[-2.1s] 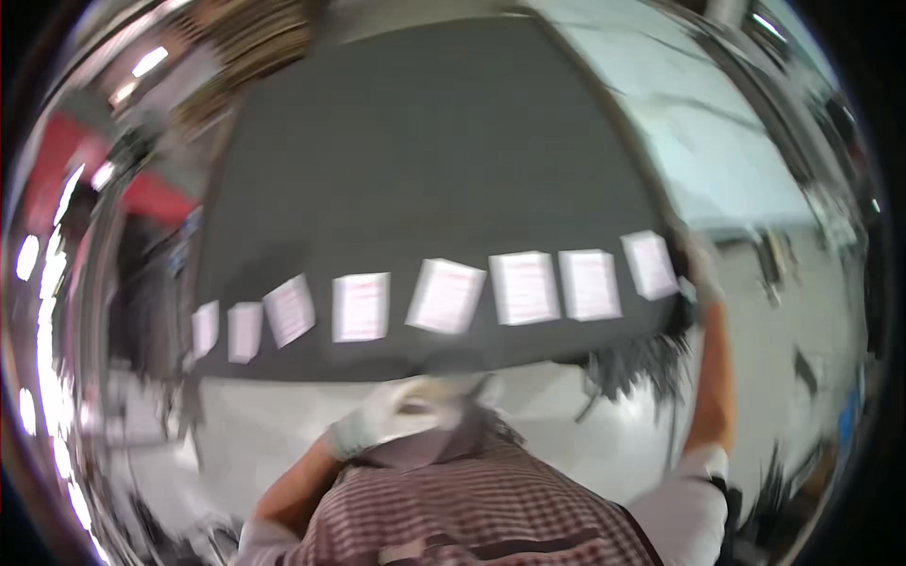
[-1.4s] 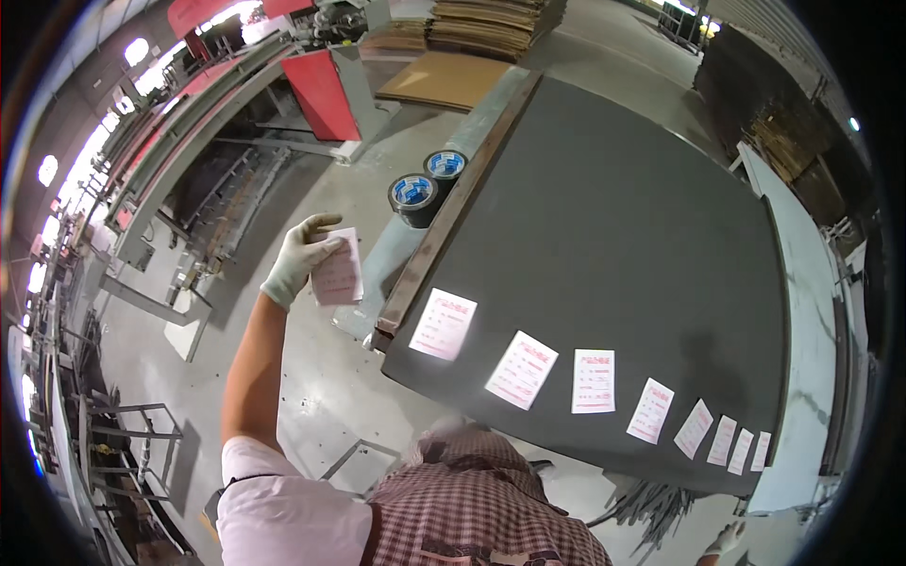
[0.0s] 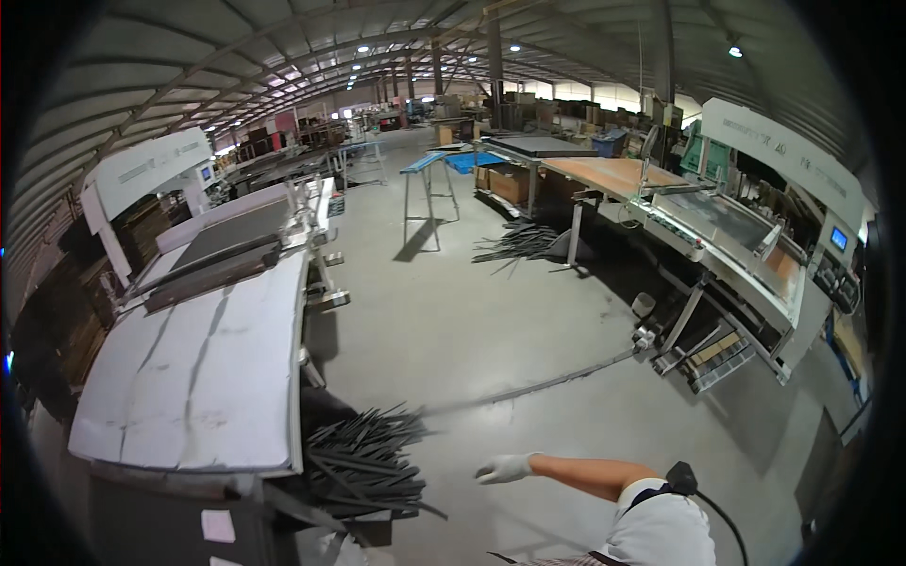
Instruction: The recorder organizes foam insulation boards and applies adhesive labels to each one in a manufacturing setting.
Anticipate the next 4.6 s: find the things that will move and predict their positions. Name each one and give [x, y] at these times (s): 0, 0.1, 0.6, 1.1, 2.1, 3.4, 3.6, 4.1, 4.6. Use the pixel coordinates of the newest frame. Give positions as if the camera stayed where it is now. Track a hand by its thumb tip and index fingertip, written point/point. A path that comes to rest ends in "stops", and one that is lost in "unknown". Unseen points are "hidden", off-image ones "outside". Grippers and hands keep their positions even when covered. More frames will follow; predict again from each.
left hand: [345, 534]/[343, 533] [354, 518]/[352, 519] [415, 331]/[416, 333] [429, 325]/[425, 330] [450, 235]/[449, 239] [477, 163]/[478, 167] [476, 160]/[476, 162] [485, 150]/[486, 152] [478, 154]/[481, 154]
right hand: [478, 482]/[474, 476] [457, 467]/[451, 461] [595, 393]/[590, 394] [550, 319]/[551, 324] [512, 218]/[514, 221] [494, 168]/[493, 170] [491, 162]/[491, 164] [488, 149]/[488, 151] [486, 152]/[489, 157]

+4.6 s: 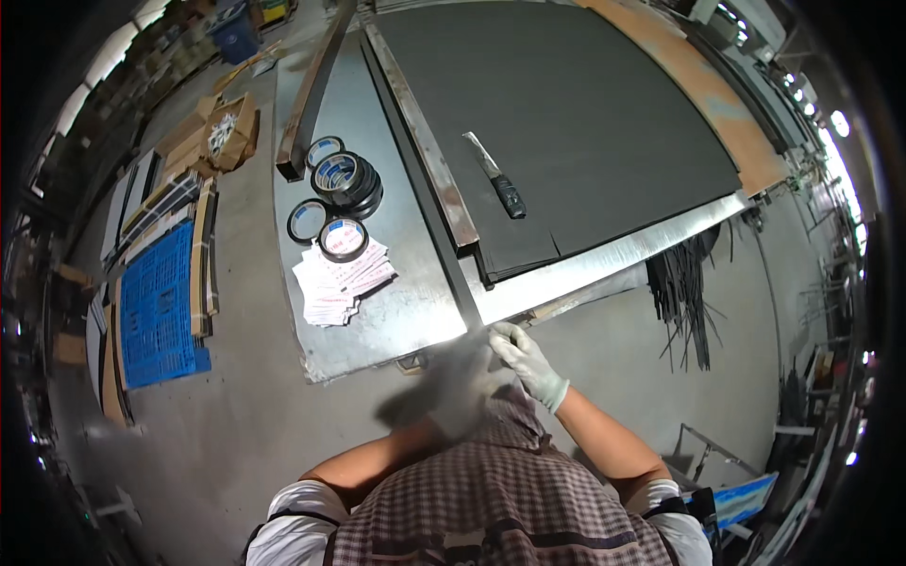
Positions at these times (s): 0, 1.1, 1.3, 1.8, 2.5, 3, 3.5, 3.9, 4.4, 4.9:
bundle of long dark foam strips: [422, 191] [516, 439] [516, 444] [574, 450] [745, 251] [750, 235] [752, 224] [725, 219] [724, 202] [721, 187]
left hand: [500, 391]/[504, 374] [487, 307]/[482, 317] [472, 295]/[470, 300] [421, 213]/[441, 214] [741, 147]/[729, 159] [724, 148]/[716, 159] [732, 146]/[729, 156] [676, 121]/[664, 130] [672, 114]/[656, 122] [663, 96]/[644, 91]
right hand: [494, 340]/[495, 324] outside outside outside/[639, 542] [725, 461]/[718, 444] [772, 390]/[764, 378] [780, 369]/[773, 359] [771, 340]/[763, 331] [774, 319]/[765, 312] [773, 319]/[763, 313]

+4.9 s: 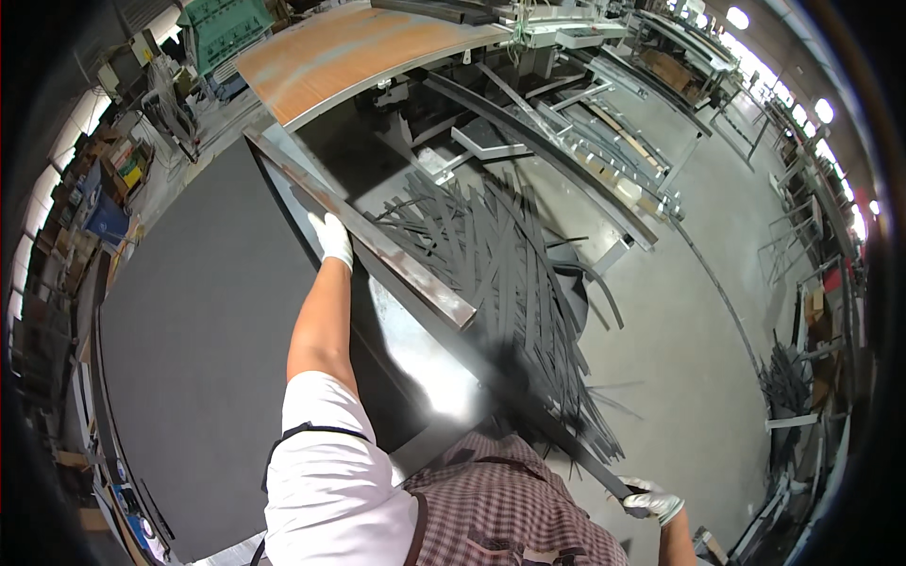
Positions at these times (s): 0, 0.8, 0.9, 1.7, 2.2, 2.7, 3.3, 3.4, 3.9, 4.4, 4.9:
bundle of long dark foam strips: [446, 337] [460, 353] [464, 356] [441, 422] [418, 389] [369, 334] [351, 303] [351, 302] [342, 290] [339, 282] [325, 262]
rusty square metal tube: [368, 238] [368, 238] [375, 242] [348, 275] [328, 241] [292, 189] [309, 190] stops
left hand: [325, 209]/[309, 212] [474, 282]/[472, 257] [488, 322]/[481, 291] [433, 369]/[437, 368] [415, 333]/[416, 327] [349, 243]/[352, 240] [340, 369]/[340, 347] [351, 382]/[352, 360] [427, 433]/[424, 400] [434, 439]/[434, 408] [425, 432]/[437, 410]
right hand: [622, 505]/[615, 482] [625, 511]/[617, 485] [623, 511]/[616, 485] [580, 557]/[571, 529] [548, 518]/[541, 487] [460, 440]/[456, 413] [401, 396]/[411, 365] [401, 396]/[413, 363] [421, 385]/[411, 377] [369, 343]/[370, 318] [339, 299]/[347, 282]

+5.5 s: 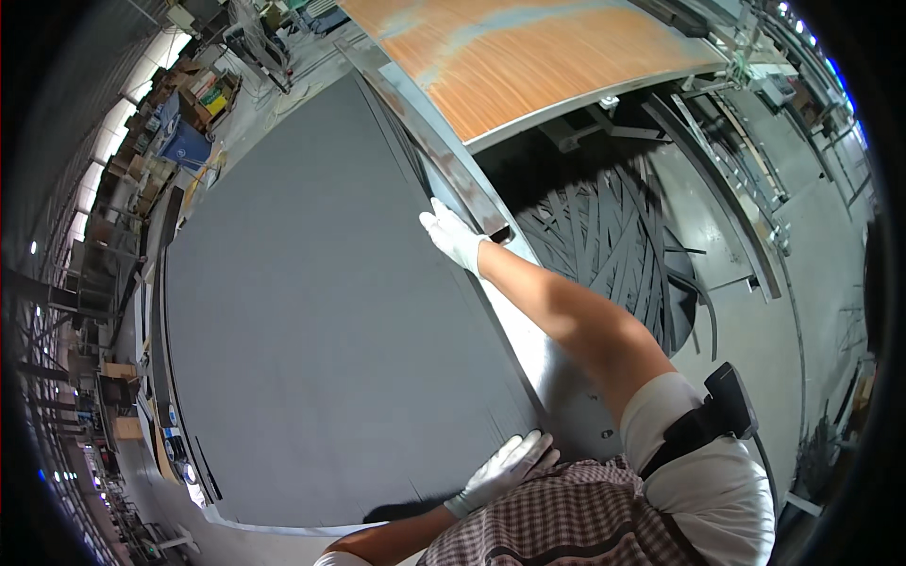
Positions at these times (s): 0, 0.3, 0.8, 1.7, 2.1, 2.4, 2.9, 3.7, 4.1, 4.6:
bundle of long dark foam strips: [464, 269] [445, 243] [445, 227] [445, 227] [429, 209] [437, 206] [470, 259] hidden hidden hidden
rusty square metal tube: [436, 153] [436, 153] [436, 153] [436, 153] [436, 153] [436, 153] [449, 177] [461, 159] stops
black-handled knife: [208, 471] [208, 471] [208, 471] [208, 471] [208, 471] [208, 471] [208, 471] [208, 471] [208, 471] [186, 435]
left hand: [527, 464]/[556, 450] [540, 476]/[562, 449] [550, 486]/[560, 448] [543, 492]/[552, 454] [536, 481]/[548, 447] [539, 477]/[554, 446] [542, 458]/[557, 433] [450, 539]/[451, 522] [297, 563]/[293, 553] outside
right hand: [423, 221]/[434, 203] [412, 195]/[426, 182] unknown

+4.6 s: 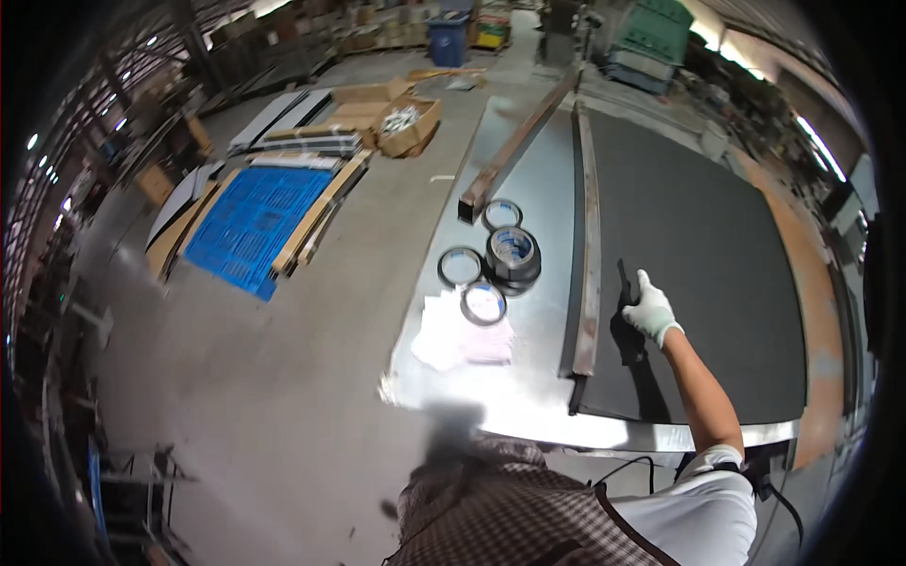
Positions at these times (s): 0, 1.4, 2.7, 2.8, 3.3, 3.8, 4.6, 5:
rusty square metal tube: [799, 294] [799, 294] [799, 294] [799, 294] [799, 294] [791, 297] [800, 370] [803, 369]
long rusty steel tube: [521, 139] [558, 156] [649, 103] [671, 117] [721, 206] [728, 258] [704, 236] [704, 236]
rusty square metal tube: [589, 241] [589, 241] [589, 241] [589, 241] [589, 241] [589, 241] [537, 213] [556, 233]
left hand: [335, 560]/[332, 558] [281, 243]/[278, 250] [648, 87]/[658, 102] [661, 99]/[669, 113] [719, 159]/[720, 169] [770, 233]/[777, 242] [787, 293]/[795, 298] [788, 290]/[796, 295]
right hand: [626, 310]/[639, 272] [569, 160]/[596, 166] [616, 76]/[634, 98] [638, 89]/[656, 112] [723, 180]/[731, 209] [715, 208]/[719, 229] [534, 146]/[514, 143] [530, 164]/[517, 164]

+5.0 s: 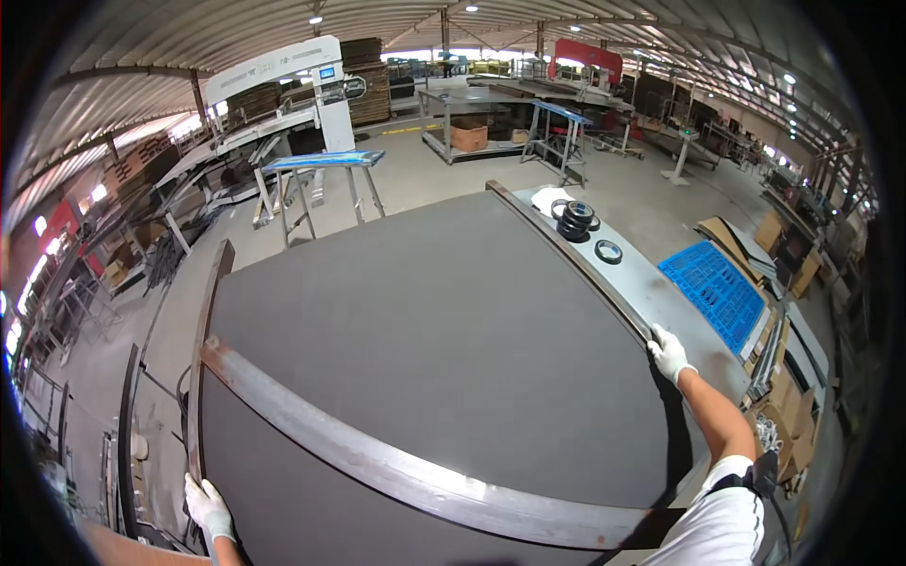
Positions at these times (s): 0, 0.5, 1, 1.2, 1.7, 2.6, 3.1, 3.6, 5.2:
rusty square metal tube: [200, 361] [199, 358] [202, 420] [198, 444] [208, 456] stops
long rusty steel tube: [411, 481] [411, 481] [411, 481] [411, 481] [411, 481] outside outside outside [549, 556]
rusty square metal tube: [578, 263] [570, 250] [629, 298] [651, 320] [707, 411] stops
stack of dark gray foam boards: [425, 354] [435, 363] [471, 447] [501, 481] outside hidden hidden hidden [667, 557]
left hand: [202, 483]/[184, 475] [204, 475]/[202, 488] [225, 543]/[220, 552] outside outside outside unknown
right hand: [650, 344]/[652, 326] [619, 313]/[631, 311] [667, 363]/[676, 358] [686, 387]/[693, 382] [699, 538]/[720, 503] unknown

